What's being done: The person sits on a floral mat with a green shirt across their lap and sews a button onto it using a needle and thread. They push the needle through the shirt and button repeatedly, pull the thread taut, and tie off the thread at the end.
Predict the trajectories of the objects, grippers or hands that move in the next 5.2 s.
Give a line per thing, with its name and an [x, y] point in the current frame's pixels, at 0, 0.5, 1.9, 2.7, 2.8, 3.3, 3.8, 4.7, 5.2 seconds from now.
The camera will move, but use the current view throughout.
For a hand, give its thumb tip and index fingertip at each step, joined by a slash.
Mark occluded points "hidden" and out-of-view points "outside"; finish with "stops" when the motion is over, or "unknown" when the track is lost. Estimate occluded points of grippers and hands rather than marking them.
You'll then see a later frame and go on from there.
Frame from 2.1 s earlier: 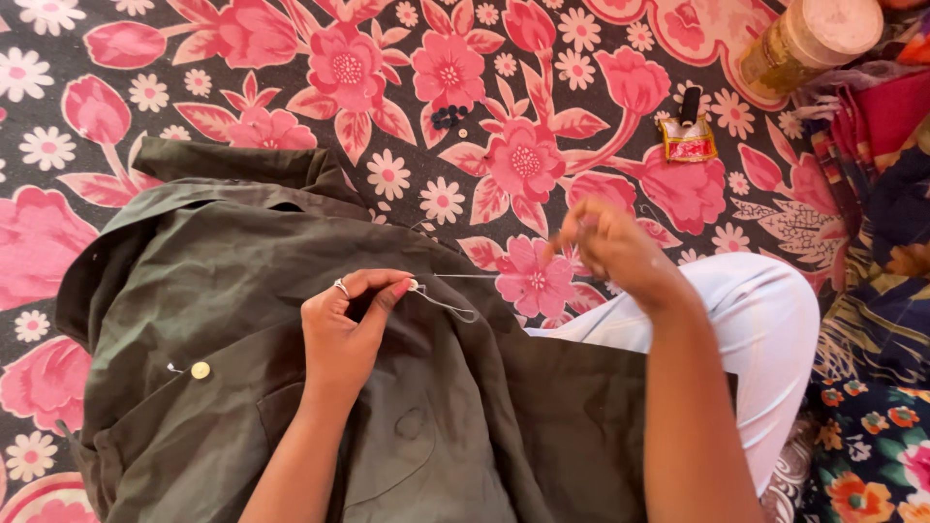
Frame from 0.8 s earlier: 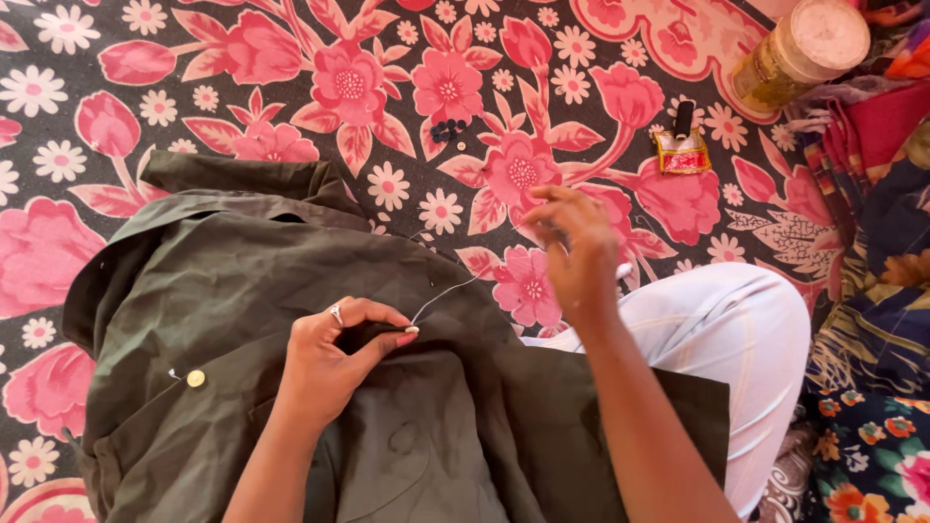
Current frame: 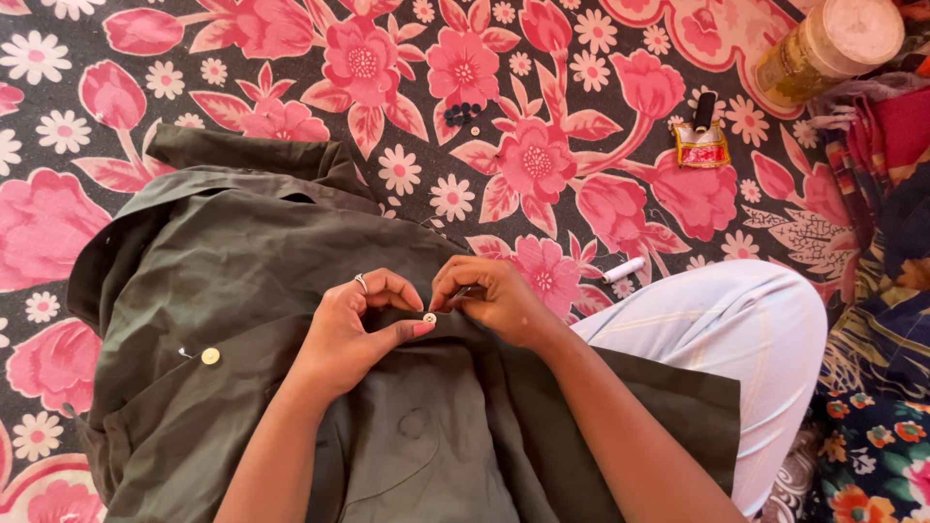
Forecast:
small white button: [429, 318] [427, 306] [425, 298] [422, 288] [420, 286] [420, 287] [416, 291] [424, 297] [429, 291]
sewing needle with white thread: [434, 305] [437, 297] [431, 292] [426, 282] [424, 280] [433, 294] [428, 304] [425, 297] [428, 296]
left hand: [426, 329]/[413, 312] [420, 318]/[430, 304] [422, 307]/[423, 286] [415, 296]/[412, 286] [413, 293]/[412, 285] [412, 293]/[410, 283] [413, 295]/[402, 280] [422, 300]/[413, 293] [425, 299]/[416, 294]
right hand: [465, 309]/[440, 305] [456, 311]/[439, 306] [435, 306]/[430, 298] [442, 289]/[428, 284] [445, 285]/[429, 278] [444, 286]/[427, 267] [430, 295]/[426, 286] [433, 295]/[435, 294] [459, 302]/[440, 295]

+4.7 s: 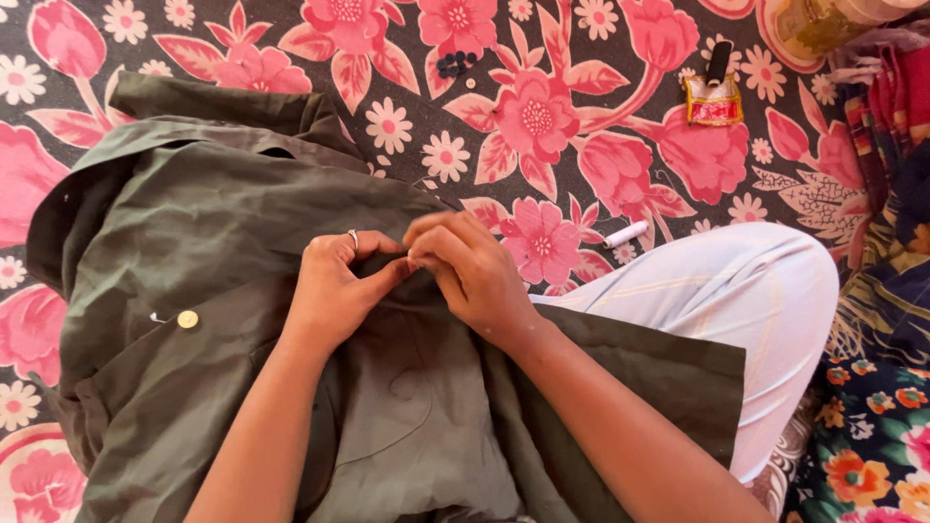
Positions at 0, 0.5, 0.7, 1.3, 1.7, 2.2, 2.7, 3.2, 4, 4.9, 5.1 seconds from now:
small white button: [413, 260] [418, 254] [414, 252] [401, 245] [386, 236] [382, 226] [396, 234] [397, 235] [409, 232] stops
sewing needle with white thread: [414, 259] [417, 257] [415, 264] [568, 167] [611, 193] [689, 179] [415, 261] [411, 251] stops
left hand: [411, 263]/[402, 257] [414, 262]/[405, 257] [416, 271]/[413, 264] [401, 252]/[394, 250] [378, 230]/[382, 251] [376, 218]/[365, 226] [387, 228]/[380, 226] [386, 229]/[381, 228] [398, 244]/[404, 224] [396, 233]/[400, 217] [401, 236]/[402, 222]
right hand: [422, 256]/[424, 254] [450, 264]/[429, 256] [443, 266]/[427, 258] [571, 159]/[575, 161] [611, 188]/[613, 201] [697, 159]/[700, 161] [419, 259]/[419, 255] [425, 267]/[434, 271] [428, 265]/[433, 270] [422, 268]/[415, 243] [418, 268]/[416, 250]

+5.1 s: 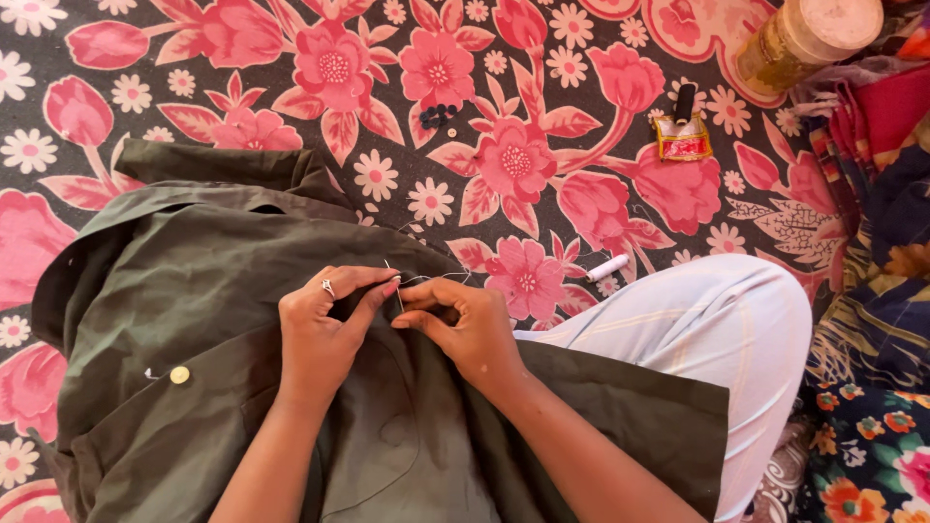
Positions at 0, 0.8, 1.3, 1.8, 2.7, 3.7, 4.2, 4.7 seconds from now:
small white button: [395, 279] [369, 270] [383, 280] [419, 305] [399, 280] [397, 285] [401, 290] [407, 298]
sewing needle with white thread: [398, 295] [353, 258] [376, 259] [425, 295] [558, 209] [627, 179] [544, 211] [412, 286]
left hand: [386, 285]/[387, 271] [363, 268]/[357, 264] [372, 278]/[374, 272] [401, 308]/[409, 303] [388, 280]/[390, 277] [388, 284]/[390, 279] [390, 291]/[392, 287] [394, 298]/[397, 291]
right hand: [404, 314]/[403, 296] [348, 392]/[393, 394] [464, 295]/[457, 272] [427, 282]/[433, 288] [569, 200]/[568, 211] [636, 177]/[642, 179] [555, 211]/[548, 206] [443, 292]/[415, 287]

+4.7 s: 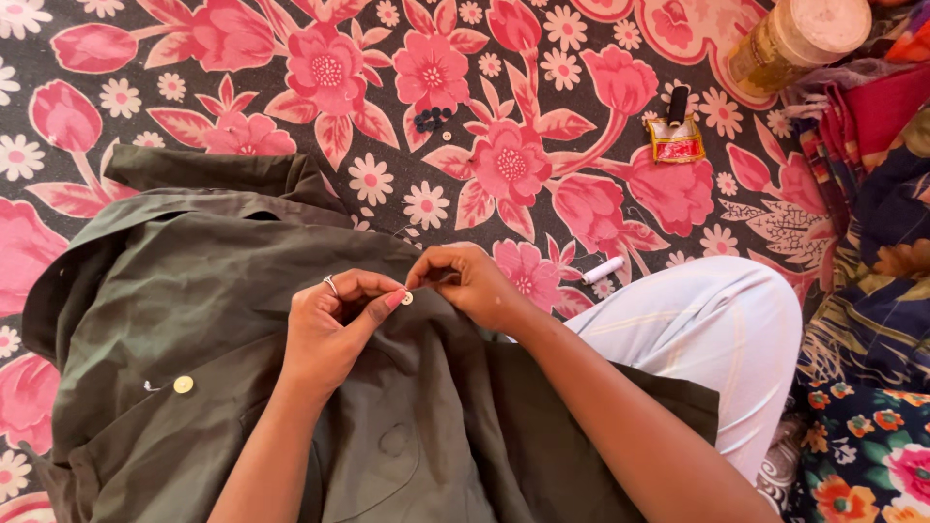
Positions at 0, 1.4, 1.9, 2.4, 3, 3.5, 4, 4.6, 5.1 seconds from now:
sewing needle with white thread: [411, 286] [415, 287] [409, 287] [412, 284] [407, 282] [403, 288] [405, 291] [413, 282] [467, 246]
right hand: [442, 291]/[414, 286] [416, 297]/[420, 294] [422, 292]/[412, 287] [425, 300]/[413, 293] [424, 278]/[411, 266] [404, 297]/[404, 276] [437, 295]/[419, 289] [447, 297]/[429, 283] [498, 226]/[493, 232]

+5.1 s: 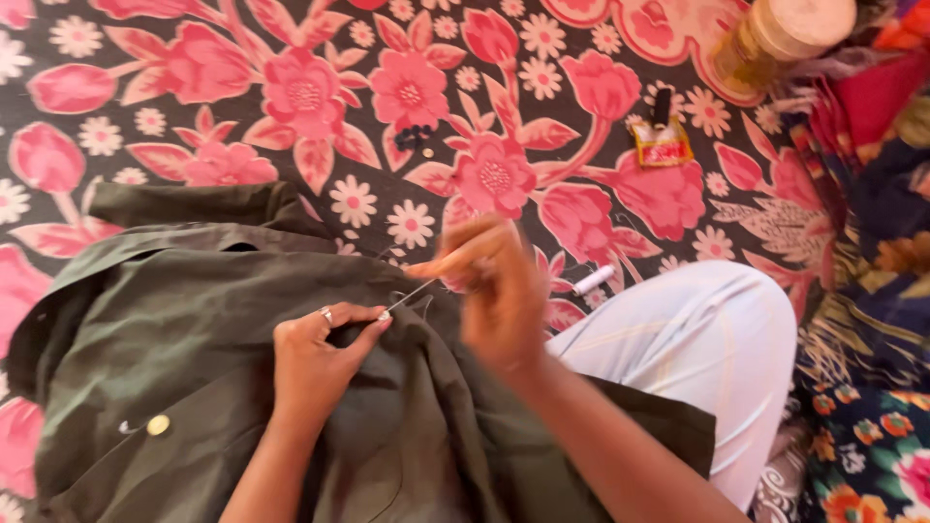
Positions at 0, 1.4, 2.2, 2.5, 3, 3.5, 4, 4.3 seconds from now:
olive green shirt: [325, 384] [332, 397] [327, 391] [301, 385] [295, 387] [299, 383] stops
small white button: [384, 315] [344, 313] [357, 311] [342, 304] [338, 307] [340, 306] [343, 305] [344, 299]
sewing needle with white thread: [432, 279] [465, 218] [395, 307] [415, 281] [361, 312] [348, 325] [359, 317] [358, 313]
left hand: [382, 319]/[375, 308] [342, 325]/[340, 308] [345, 313]/[347, 305] [328, 302]/[328, 296] [326, 302]/[322, 298] [328, 300]/[323, 298] [329, 301]/[324, 297] [330, 305]/[330, 292]
right hand: [462, 256]/[455, 263] [490, 225]/[471, 210] [400, 296]/[402, 300] [419, 262]/[417, 264] [381, 324]/[382, 329] [359, 340]/[369, 349] [372, 329]/[377, 342] [370, 327]/[367, 334]

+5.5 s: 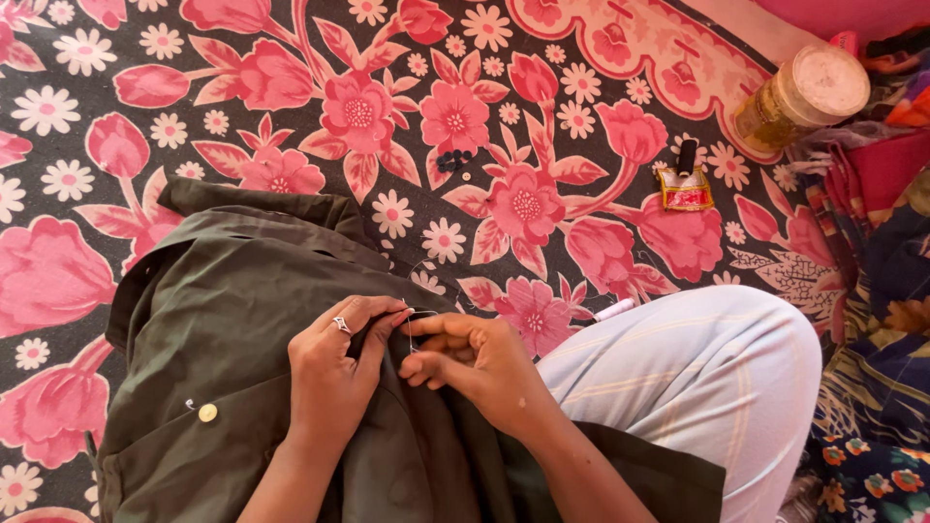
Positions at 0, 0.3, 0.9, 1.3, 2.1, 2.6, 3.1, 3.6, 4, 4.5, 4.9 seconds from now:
olive green shirt: [353, 386] [354, 391] [360, 398] [356, 407] [347, 404] [356, 388] stops
small white button: [407, 311] [411, 315] [424, 336] [429, 346] [398, 325] [410, 311] [421, 315] [420, 321] [414, 316] stops
sewing needle with white thread: [408, 330] [410, 324] [427, 310] [439, 332] [552, 270] [673, 159] [518, 240] [433, 311] [425, 308] stops
left hand: [391, 315]/[392, 303] [391, 321]/[395, 310] [408, 335]/[410, 326] [411, 341]/[415, 332] [390, 323]/[385, 321] [393, 314]/[391, 311] [407, 314]/[407, 313] [409, 320]/[409, 318] [405, 312]/[405, 313] stops
right hand: [415, 354]/[407, 332] [410, 361]/[406, 345] [456, 303]/[445, 300] [443, 318]/[454, 326] [547, 251]/[554, 266] [689, 143]/[689, 159] [554, 261]/[521, 248] [471, 316]/[441, 309] [453, 323]/[434, 317] [439, 320]/[428, 313] [448, 313]/[427, 310]

